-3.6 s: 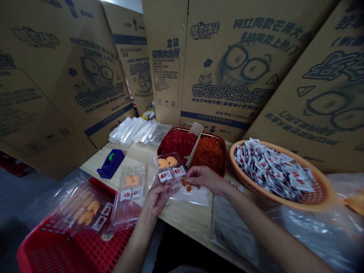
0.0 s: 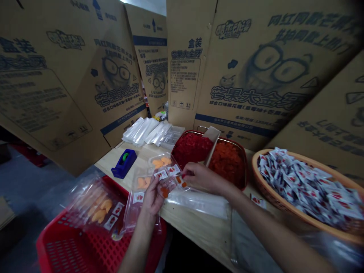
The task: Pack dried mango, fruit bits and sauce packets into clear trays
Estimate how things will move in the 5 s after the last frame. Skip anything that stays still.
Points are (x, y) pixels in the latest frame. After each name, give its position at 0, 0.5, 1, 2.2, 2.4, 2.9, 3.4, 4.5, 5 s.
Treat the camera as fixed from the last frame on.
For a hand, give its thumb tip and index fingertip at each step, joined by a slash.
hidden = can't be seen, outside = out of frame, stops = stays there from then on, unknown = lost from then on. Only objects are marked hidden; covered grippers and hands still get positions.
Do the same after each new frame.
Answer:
clear tray with mango slices and sauce packets: (167, 173) (181, 184) (188, 193) (208, 230) (217, 238) (262, 245) (278, 244) (304, 250) (322, 257)
clear plastic tray lid: (250, 239) (250, 239) (252, 239) (209, 233) (217, 237) (261, 244) (278, 244) (304, 250) (322, 257)
clear plastic sleeve bag: (199, 202) (199, 202) (199, 202) (199, 202) (199, 202) (199, 202) (198, 198) (201, 199) (223, 176)
pinch of orange fruit bits: (181, 182) (193, 196) (204, 209) (228, 255) (237, 272) outside outside outside outside
pinch of red fruit bits: (181, 175) (185, 202) (194, 215) (213, 258) (216, 268) (258, 272) (269, 264) (290, 263) (302, 266)
left hand: (160, 176)/(160, 168) (169, 185)/(169, 175) (180, 195)/(179, 182) (201, 234)/(193, 202) (207, 237)/(203, 209) (206, 206)/(205, 195) (195, 194)/(195, 187) (200, 223)/(199, 223) (213, 179)/(204, 180)
right hand: (186, 177)/(184, 176) (233, 190)/(228, 186) (248, 203)/(243, 198) (196, 182)/(196, 179) (221, 202)/(228, 186) (277, 241)/(273, 227) (302, 243)/(294, 229) (341, 256)/(337, 241) (359, 261)/(353, 245)

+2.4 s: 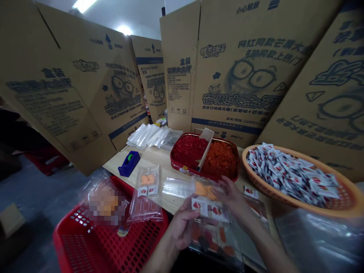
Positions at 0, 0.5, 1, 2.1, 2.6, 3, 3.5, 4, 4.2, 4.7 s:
clear tray with mango slices and sauce packets: (209, 216) (248, 221) (261, 219) (280, 220) (293, 223) (287, 218) (275, 215) (291, 215) (304, 213) (272, 214)
clear plastic tray lid: (209, 216) (248, 221) (261, 219) (281, 221) (295, 223) (289, 219) (280, 216) (296, 217) (308, 214) (277, 217)
clear plastic sleeve bag: (179, 187) (179, 187) (197, 192) (197, 189) (213, 165) (216, 162) (231, 193) (222, 175) (222, 175) (227, 199)
pinch of orange fruit bits: (225, 241) (263, 250) (276, 248) (292, 250) (304, 250) (300, 250) hidden hidden hidden hidden
pinch of red fruit bits: (209, 240) (245, 243) (254, 236) (269, 232) (279, 232) (275, 231) hidden hidden hidden hidden
left hand: (199, 213)/(198, 194) (200, 192)/(200, 185) (193, 186)/(193, 181) (197, 209)/(196, 210) (202, 164)/(196, 167) (210, 178)/(204, 178) (248, 207)/(247, 204) (224, 184)/(212, 179) (220, 183)/(209, 179) (237, 204)/(226, 193)
right hand: (212, 187)/(219, 176) (258, 214)/(257, 206) (277, 214)/(274, 206) (305, 219)/(304, 209) (318, 220)/(315, 210) (309, 216)/(310, 209) (297, 207)/(290, 199) (318, 212)/(311, 200) (333, 216)/(325, 204) (295, 213)/(290, 202)

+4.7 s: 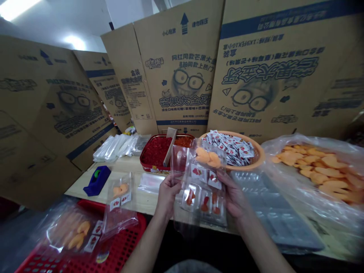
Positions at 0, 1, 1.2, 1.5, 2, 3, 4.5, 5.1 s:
clear tray with mango slices and sauce packets: (205, 180) (236, 164) (231, 168) (228, 173) (230, 146) (208, 154) (184, 181) (177, 225)
clear plastic tray lid: (205, 180) (236, 164) (231, 168) (228, 173) (230, 146) (208, 154) (184, 181) (177, 225)
clear plastic sleeve bag: (183, 182) (180, 182) (180, 182) (181, 177) (198, 189) (194, 193) (187, 199) (182, 232)
left hand: (185, 182)/(180, 177) (173, 194)/(171, 188) (171, 189)/(175, 193) (175, 186)/(170, 189) (191, 195)/(181, 195) (182, 191)/(178, 192) (175, 190)/(177, 182) (166, 196)/(170, 184)
right hand: (215, 174)/(214, 168) (247, 163)/(243, 155) (244, 165)/(237, 156) (238, 171)/(234, 162) (244, 148)/(241, 141) (220, 154)/(221, 144) (192, 173)/(188, 159) (180, 192)/(181, 192)

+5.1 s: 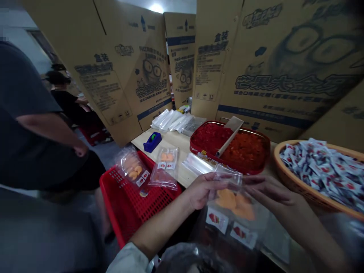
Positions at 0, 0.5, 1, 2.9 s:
clear tray with mango slices and sauce packets: (232, 220) (175, 177) (167, 164) hidden
clear plastic tray lid: (232, 220) (175, 177) (167, 164) hidden
clear plastic sleeve bag: (230, 227) (174, 183) (166, 170) hidden
left hand: (229, 186)/(231, 176) (171, 147)/(175, 151) (163, 155)/(159, 154) unknown
right hand: (248, 192)/(244, 191) (183, 166)/(188, 155) (173, 161)/(175, 157) outside

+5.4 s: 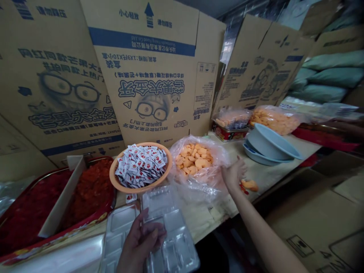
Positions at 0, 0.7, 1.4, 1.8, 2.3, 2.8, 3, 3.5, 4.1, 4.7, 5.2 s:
clear compartment tray: (165, 224) (166, 235) (163, 231) (158, 234) (151, 235) (127, 249) (116, 251) (92, 256) outside outside outside
dried mango slice: hidden hidden (177, 181) (149, 199) (145, 204) (120, 216) (109, 221) (84, 229) outside outside outside
dried mango slice: hidden hidden hidden hidden (192, 173) (132, 212) (121, 217) (95, 226) outside outside outside
pinch of orange fruit bits: hidden hidden hidden hidden hidden hidden hidden hidden (96, 201) (84, 192) outside
left hand: (159, 227)/(148, 212) (160, 230)/(149, 212) (155, 227)/(147, 210) (155, 231)/(147, 210) (143, 239)/(139, 214) (114, 257)/(117, 222) (102, 264)/(107, 227) outside/(81, 237) outside outside outside
right hand: (224, 164)/(237, 156) (208, 193)/(208, 198) (180, 186)/(176, 187) (148, 219)/(134, 210) (192, 177)/(190, 173) (144, 208)/(134, 218) (135, 210)/(126, 219) (104, 214)/(91, 222) (100, 211)/(97, 209) (83, 198)/(85, 195) outside

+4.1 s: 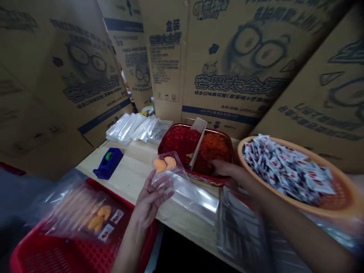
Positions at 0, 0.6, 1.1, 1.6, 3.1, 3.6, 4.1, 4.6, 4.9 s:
clear compartment tray: (172, 178) (166, 169) (167, 167) (165, 167) (145, 166) (156, 164) (173, 175) (219, 194) (238, 197)
dried mango slice: (160, 165) (156, 157) (156, 156) (156, 156) (136, 155) (146, 153) (163, 157) (208, 169) (223, 170)
dried mango slice: (170, 162) (164, 154) (165, 155) (164, 154) (145, 152) (155, 152) (174, 156) (222, 172) (239, 173)
pinch of orange fruit bits: (211, 165) (214, 155) (176, 173) (171, 178) (150, 179) (160, 178) (174, 193) (224, 216) (245, 221)
pinch of red fruit bits: hidden hidden hidden hidden (176, 157) (157, 170) (175, 184) (226, 206) (245, 210)
small white and red sauce packet: hidden hidden hidden hidden hidden hidden hidden (296, 165) (255, 189)
left hand: (164, 189)/(156, 170) (157, 177)/(154, 161) (158, 175)/(154, 160) (158, 175)/(155, 160) (137, 172)/(135, 161) (148, 170)/(145, 158) (160, 181)/(159, 165) (208, 195)/(201, 172) (225, 196)/(218, 175)
right hand: (214, 176)/(209, 172) (213, 159)/(212, 157) (177, 171)/(177, 170) (166, 175)/(166, 172) (178, 159)/(178, 161) (161, 167)/(161, 163) (257, 167)/(262, 156) (292, 163)/(289, 158) (255, 185)/(252, 184)

